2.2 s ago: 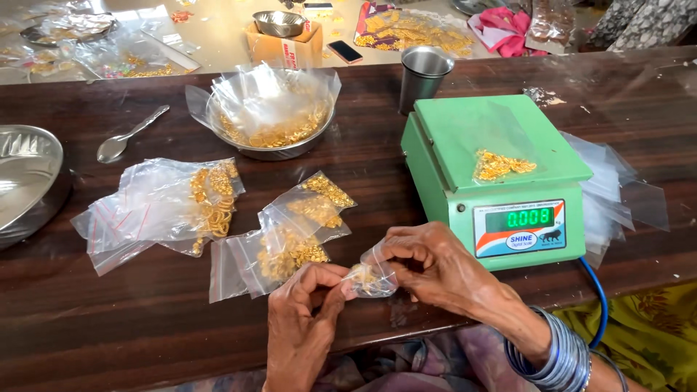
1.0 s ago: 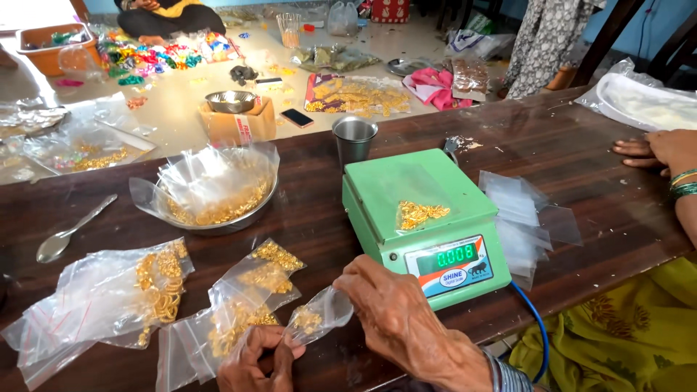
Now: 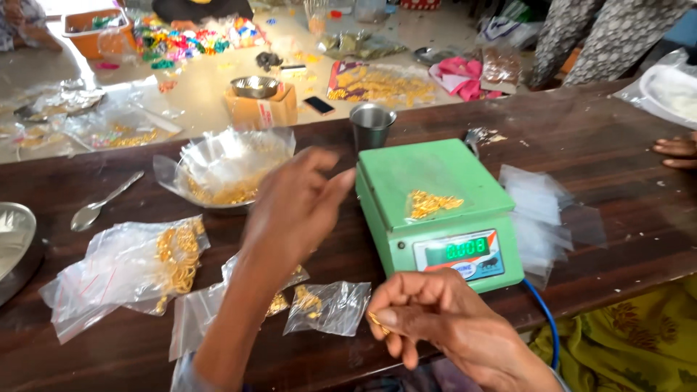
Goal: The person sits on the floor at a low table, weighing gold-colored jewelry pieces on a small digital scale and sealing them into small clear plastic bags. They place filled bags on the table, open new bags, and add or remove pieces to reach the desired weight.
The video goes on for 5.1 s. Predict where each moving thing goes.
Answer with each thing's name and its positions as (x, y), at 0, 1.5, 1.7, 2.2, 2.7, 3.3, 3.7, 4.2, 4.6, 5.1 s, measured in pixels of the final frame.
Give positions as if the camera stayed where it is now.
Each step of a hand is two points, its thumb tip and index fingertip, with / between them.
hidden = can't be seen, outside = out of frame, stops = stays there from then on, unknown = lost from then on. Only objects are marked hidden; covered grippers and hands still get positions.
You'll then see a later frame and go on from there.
clear bag of gold leaf-shaped pieces: (432, 194) (428, 159) (424, 160) (435, 169) (414, 170) (414, 170) (414, 170) (390, 163) (352, 246) (312, 303)
left hand: (352, 175)/(332, 168) (396, 156)/(396, 156) (397, 148)/(395, 157) (422, 155)/(417, 155) (385, 166)/(366, 160) (345, 156)/(319, 146) (349, 137)/(326, 139) (372, 150)/(354, 162) (328, 222)/(298, 213) (286, 330)/(291, 293)
right hand: (381, 317)/(373, 320) (437, 144)/(424, 135) (431, 146)/(422, 139) (463, 123)/(450, 115) outside/(667, 160) outside/(664, 161) outside/(664, 160) (567, 266)/(561, 248) (406, 234)/(409, 184) (343, 252)/(337, 253)

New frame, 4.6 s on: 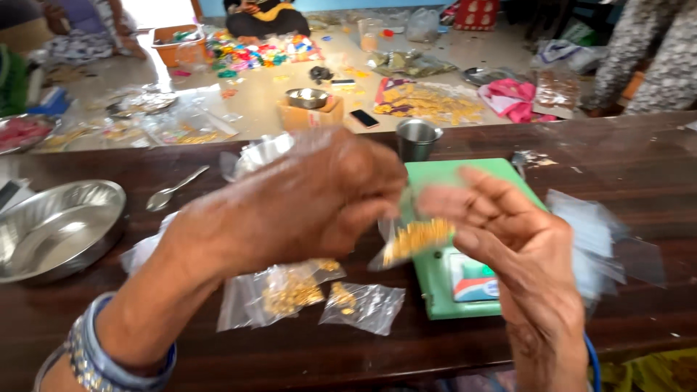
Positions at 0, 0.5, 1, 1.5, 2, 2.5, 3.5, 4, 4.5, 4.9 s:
clear bag of gold leaf-shaped pieces: (414, 231) (365, 286) (369, 301) (307, 305) (357, 91) (376, 114) hidden hidden hidden hidden
left hand: (391, 212)/(366, 200) (339, 308)/(344, 277) (316, 305)/(328, 291) (288, 293)/(289, 287) (339, 205)/(347, 183) (357, 173)/(360, 162) (332, 184)/(331, 169) (332, 188)/(328, 175) (339, 320)/(348, 257) (351, 316)/(355, 295)
right hand: (456, 235)/(462, 191) (397, 244)/(391, 245) (377, 266)/(381, 263) (339, 298)/(337, 292) (387, 110)/(391, 115) (377, 139)/(386, 137) (347, 159)/(351, 158) (343, 170)/(345, 162) (396, 343)/(372, 291) (370, 286)/(368, 278)

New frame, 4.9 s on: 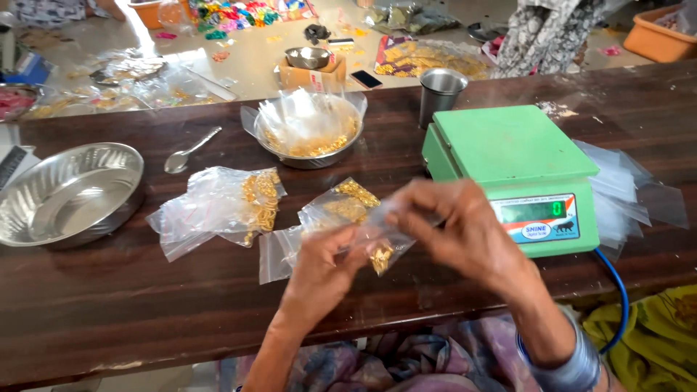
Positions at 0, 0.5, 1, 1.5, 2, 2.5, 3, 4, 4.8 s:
small zip bag with a few gold pieces: (381, 237) (371, 225) (402, 272) (377, 253) (358, 238) (342, 226) (319, 236) (315, 222) (332, 214)
left hand: (377, 253)/(378, 235) (354, 251)/(360, 240) (390, 289)/(386, 266) (266, 302)/(277, 279) (63, 247)/(86, 218) (119, 213)/(124, 213) (220, 203)/(190, 211) outside outside
right hand: (396, 222)/(392, 215) (387, 268)/(387, 273) (434, 234)/(427, 230) (437, 264)/(414, 282) (412, 268)/(405, 271) (404, 202)/(393, 197) (354, 244)/(355, 222) (330, 241)/(329, 233) (349, 235)/(348, 225)

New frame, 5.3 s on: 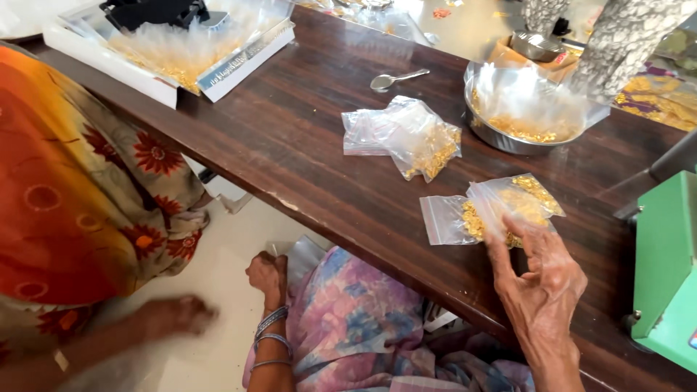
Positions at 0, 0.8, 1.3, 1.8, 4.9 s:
small zip bag with a few gold pieces: (503, 209) (488, 227) stops
empty clear plastic bag: (296, 259) (317, 289) outside outside hidden
left hand: (284, 260)/(276, 259) (296, 285)/(291, 267) (458, 360)/(440, 314) (522, 389)/(504, 322) (405, 358)/(406, 352)
right hand: (497, 230)/(510, 217) (503, 315)/(506, 306) outside/(460, 382) outside unknown

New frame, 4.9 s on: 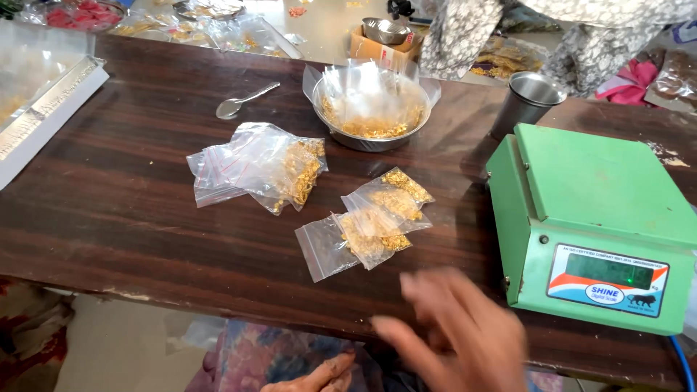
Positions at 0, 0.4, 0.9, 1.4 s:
small zip bag with a few gold pieces: (370, 235) (390, 226) (418, 269) (432, 347)
empty clear plastic bag: hidden hidden (335, 364) (351, 382)
left hand: (342, 380)/(342, 372) (315, 370)/(344, 355) (331, 326)/(329, 317) (358, 313)/(360, 310)

